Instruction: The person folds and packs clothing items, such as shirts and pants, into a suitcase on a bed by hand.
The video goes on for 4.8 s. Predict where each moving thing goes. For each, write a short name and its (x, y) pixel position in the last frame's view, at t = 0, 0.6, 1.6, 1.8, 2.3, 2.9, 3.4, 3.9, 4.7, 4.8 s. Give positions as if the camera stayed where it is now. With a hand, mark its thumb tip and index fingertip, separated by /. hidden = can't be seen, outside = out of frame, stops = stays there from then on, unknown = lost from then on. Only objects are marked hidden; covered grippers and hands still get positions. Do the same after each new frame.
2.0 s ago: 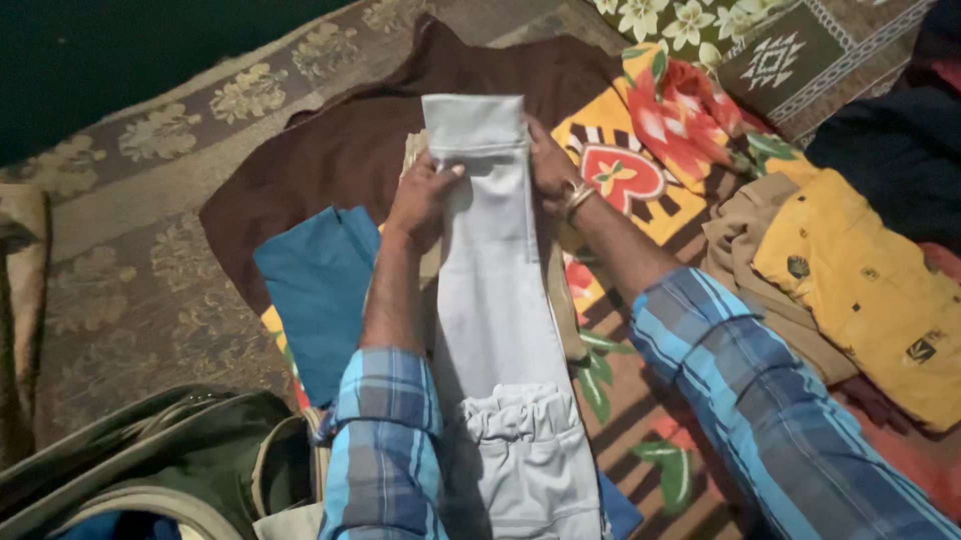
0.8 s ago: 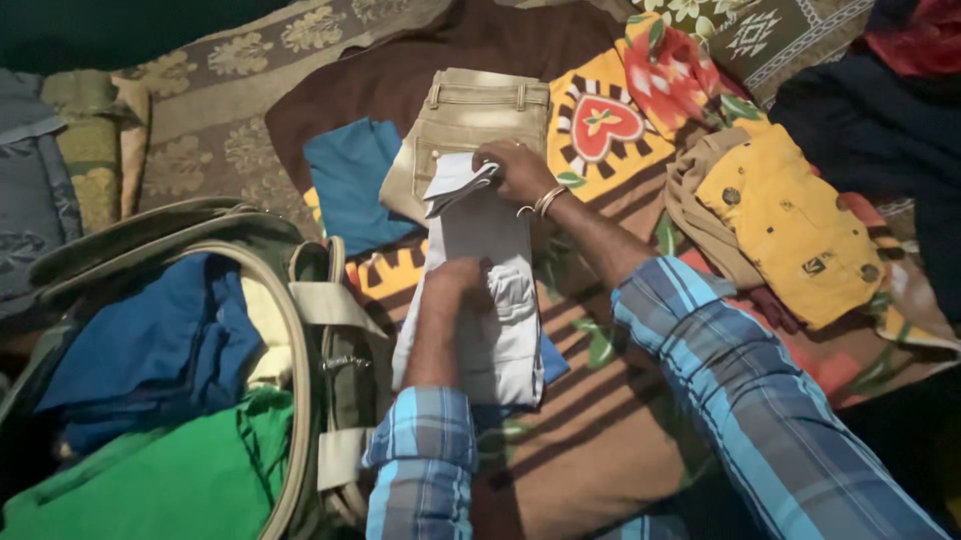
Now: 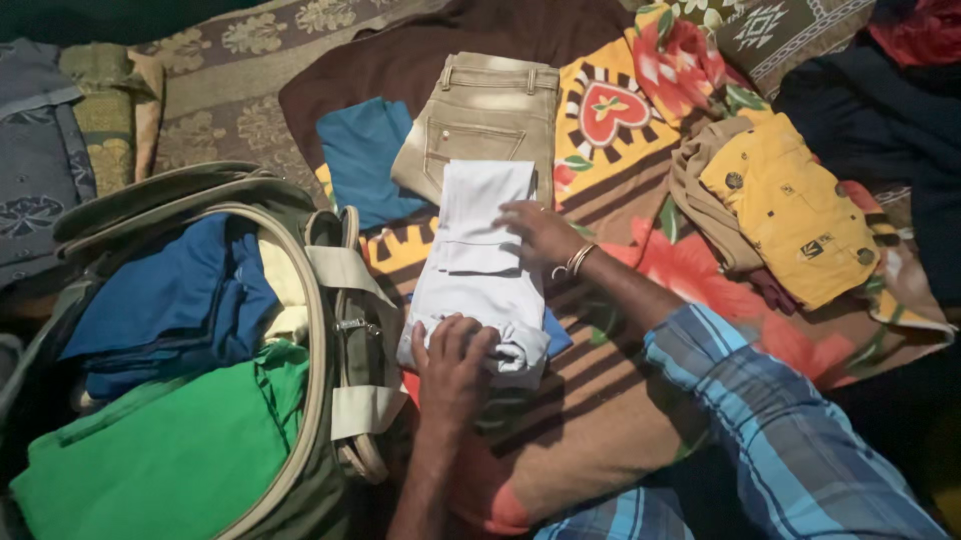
light gray pants: (480, 278) (484, 270) (464, 379) (466, 383) (460, 351) (465, 338) (470, 293) (471, 303) (468, 370) (467, 369)
left hand: (486, 357)/(489, 332) (492, 352)/(491, 315) (500, 511)/(471, 479) (490, 503)/(476, 479) (474, 450)/(489, 395) (462, 425)/(492, 374) (496, 297)/(467, 260) (410, 280)/(407, 274) (369, 396)/(396, 409) (370, 400)/(395, 407)
right hand: (505, 247)/(496, 225) (517, 238)/(516, 210) (500, 397)/(476, 380) (521, 414)/(485, 400) (512, 379)/(494, 370) (511, 378)/(493, 358) (536, 279)/(542, 262) (499, 345)/(502, 331) (484, 400)/(460, 371) (478, 407)/(449, 381)

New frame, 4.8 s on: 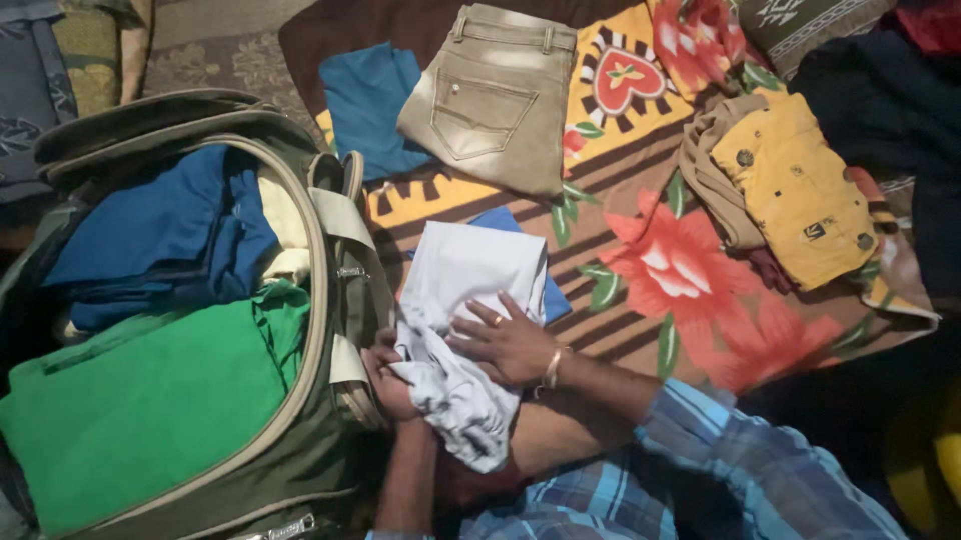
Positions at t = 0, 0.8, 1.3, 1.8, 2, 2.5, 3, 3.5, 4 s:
light gray pants: (466, 330) (473, 261) (476, 254) (479, 196) (473, 187) (473, 181) (541, 118) (171, 223) (191, 258)
left hand: (366, 354)/(391, 363) (449, 252)/(430, 253) (466, 284)/(420, 251) (462, 224)/(415, 217) (459, 220)/(408, 214) (502, 217)/(439, 208) (416, 418)/(377, 347) (203, 326)/(166, 282) (161, 229)/(141, 164)
right hand: (475, 367)/(447, 339) (536, 231)/(527, 236) (507, 234)/(506, 198) (505, 166)/(507, 145) (487, 171)/(505, 115) (509, 231)/(498, 177) (571, 121)/(543, 118) (287, 260)/(192, 246) (290, 275)/(202, 285)

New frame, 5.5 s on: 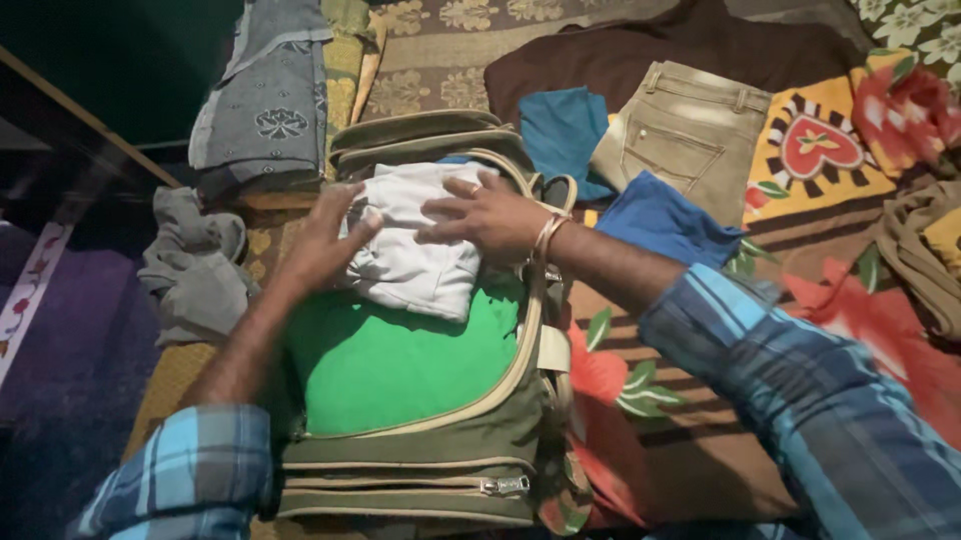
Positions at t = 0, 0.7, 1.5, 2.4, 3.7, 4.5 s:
light gray pants: (417, 240) (426, 244) (423, 244) (434, 221) (411, 208) (428, 207)
left hand: (380, 228)/(365, 191) (477, 256)/(446, 196) (452, 311)/(445, 223) (490, 273)/(469, 208) (418, 215)/(412, 177) (438, 239)/(421, 199)
right hand: (476, 249)/(418, 237) (476, 172)/(470, 157) (485, 180)/(473, 157) (426, 167)/(423, 151) (426, 269)/(411, 215) (627, 266)/(630, 237)

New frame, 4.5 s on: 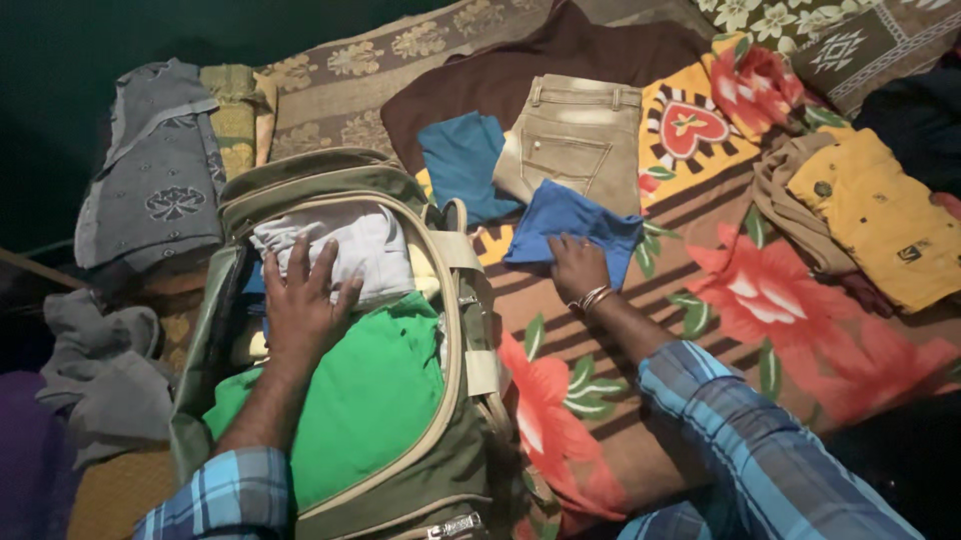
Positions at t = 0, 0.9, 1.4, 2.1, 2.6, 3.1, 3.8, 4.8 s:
folded royal blue garment: (574, 229) (585, 274) (583, 259) (585, 281) (531, 224) (549, 218) stops
yellow patterned garment: (881, 214) (881, 214) (881, 214) (881, 214) (881, 214) (881, 214) (877, 197) outside
left hand: (358, 283)/(331, 248) (355, 286)/(335, 254) (355, 288)/(330, 251) (358, 286)/(331, 251) (353, 287)/(327, 249) (344, 291)/(339, 272) (346, 292)/(329, 261) (346, 286)/(343, 264)
right hand: (555, 265)/(552, 237) (597, 269)/(600, 241) (594, 248)/(589, 216) (608, 277)/(601, 238) (546, 214)/(520, 176) (662, 230)/(672, 201) (814, 207)/(849, 168) (735, 209)/(754, 158)

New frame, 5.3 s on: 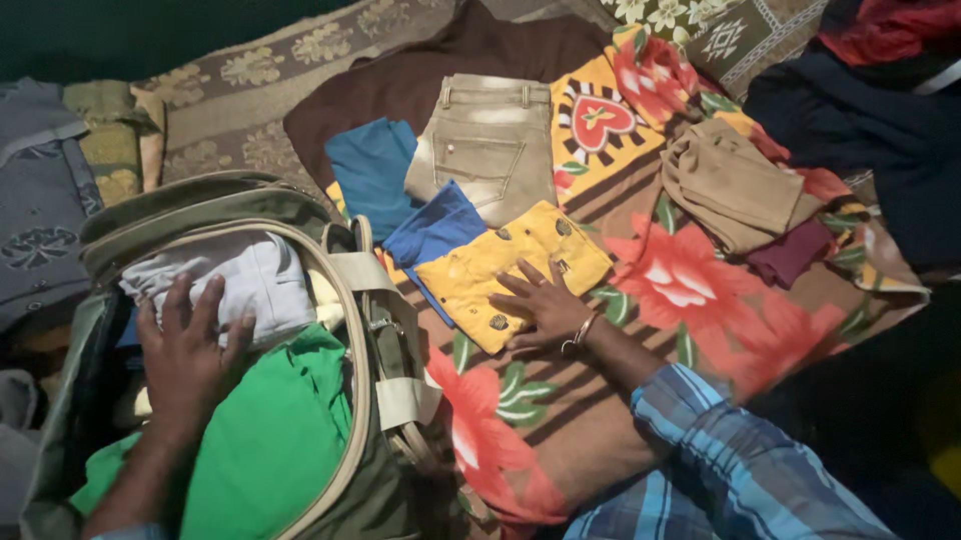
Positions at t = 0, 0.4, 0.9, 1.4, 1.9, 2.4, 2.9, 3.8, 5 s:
yellow patterned garment: (514, 273) (524, 272) (517, 272) (524, 266) (512, 275) (541, 252) (523, 296) stops
left hand: (249, 319)/(240, 295) (339, 422)/(329, 350) (547, 333)/(517, 291) (494, 298)/(465, 269) (467, 284)/(419, 284) (538, 334)/(542, 304) (537, 327)/(515, 300) (550, 343)/(488, 304) (477, 327)/(456, 321)
right hand: (511, 345)/(492, 291) (497, 326)/(491, 278) (498, 324)/(487, 279) (477, 308)/(470, 273) (547, 230)/(565, 195) (616, 199)/(579, 189) (551, 262)/(566, 227) (513, 266)/(509, 243) (509, 282)/(506, 276)

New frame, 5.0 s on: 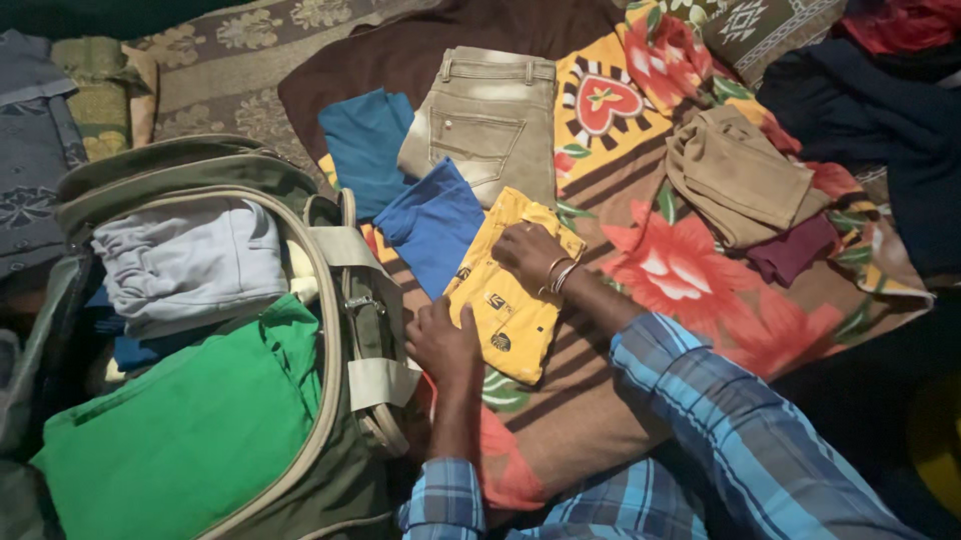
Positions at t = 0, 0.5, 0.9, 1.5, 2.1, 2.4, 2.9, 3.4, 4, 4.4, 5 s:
yellow patterned garment: (514, 285) (511, 290) (506, 294) (510, 273) (519, 279) (517, 281) (515, 286) (517, 282) (518, 282) (458, 249) (456, 247)
left hand: (468, 309)/(446, 303) (466, 315)/(448, 310) (446, 311)/(445, 325) (515, 322)/(487, 287) (531, 329)/(484, 283) (565, 372)/(510, 318) (518, 312)/(492, 282) (525, 308)/(484, 274) (485, 293)/(465, 285) (443, 295)/(403, 279) (434, 318)/(429, 292)
right hand: (502, 266)/(500, 259) (499, 256)/(511, 243) (482, 244)/(492, 235) (493, 295)/(481, 266) (511, 295)/(519, 254) (510, 296)/(522, 254) (524, 292)/(524, 261) (568, 268)/(586, 246) (533, 255)/(529, 248) (474, 191)/(490, 150) (427, 276)/(421, 245)

